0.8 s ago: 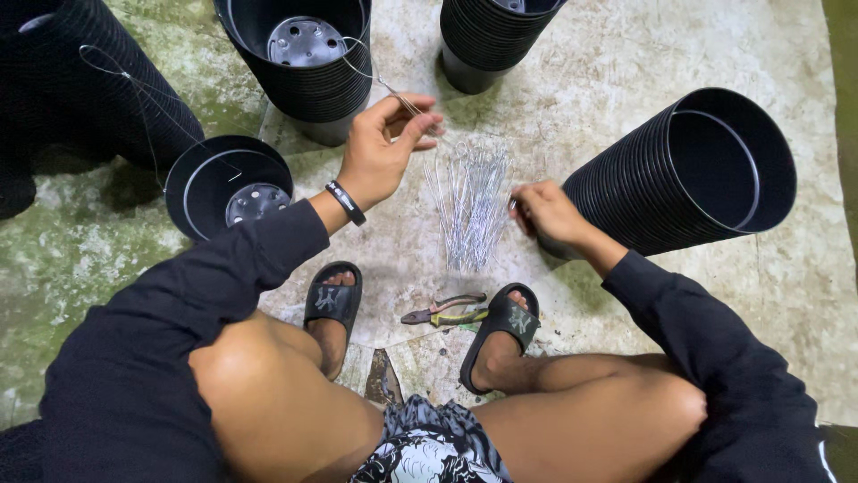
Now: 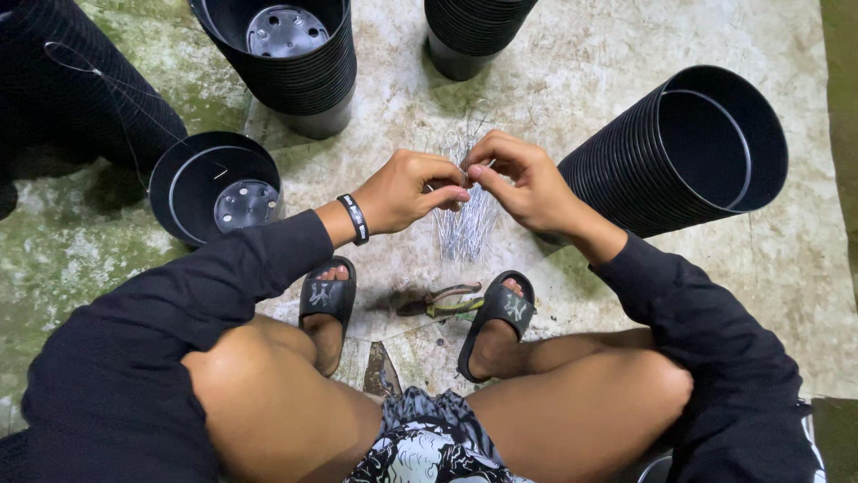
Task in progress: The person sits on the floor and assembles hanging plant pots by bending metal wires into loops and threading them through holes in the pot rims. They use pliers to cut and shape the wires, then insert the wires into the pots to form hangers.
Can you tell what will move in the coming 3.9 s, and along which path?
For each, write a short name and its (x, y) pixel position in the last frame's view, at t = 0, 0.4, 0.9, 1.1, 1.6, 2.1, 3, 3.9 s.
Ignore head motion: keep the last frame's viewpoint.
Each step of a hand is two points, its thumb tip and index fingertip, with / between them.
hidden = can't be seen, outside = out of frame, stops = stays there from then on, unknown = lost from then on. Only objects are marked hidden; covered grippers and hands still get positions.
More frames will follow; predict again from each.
looped wire hanger: (465, 174) (467, 179) (466, 176) (466, 178) (459, 175) (451, 153) (354, 86) (441, 199)
thin straight metal wire: hidden hidden hidden hidden hidden hidden (490, 220) (498, 171)
left hand: (463, 193)/(463, 190) (458, 198)/(454, 198) (454, 201)/(448, 198) (449, 198)/(446, 195) (462, 169)/(459, 169) (450, 148)/(444, 149) (361, 84)/(359, 94) (453, 180)/(460, 193)
right hand: (474, 172)/(469, 166) (477, 173)/(476, 178) (469, 183)/(473, 194) (470, 185)/(475, 199) (463, 184)/(457, 194) (465, 180)/(464, 193) (496, 233)/(501, 232) (522, 151)/(520, 156)

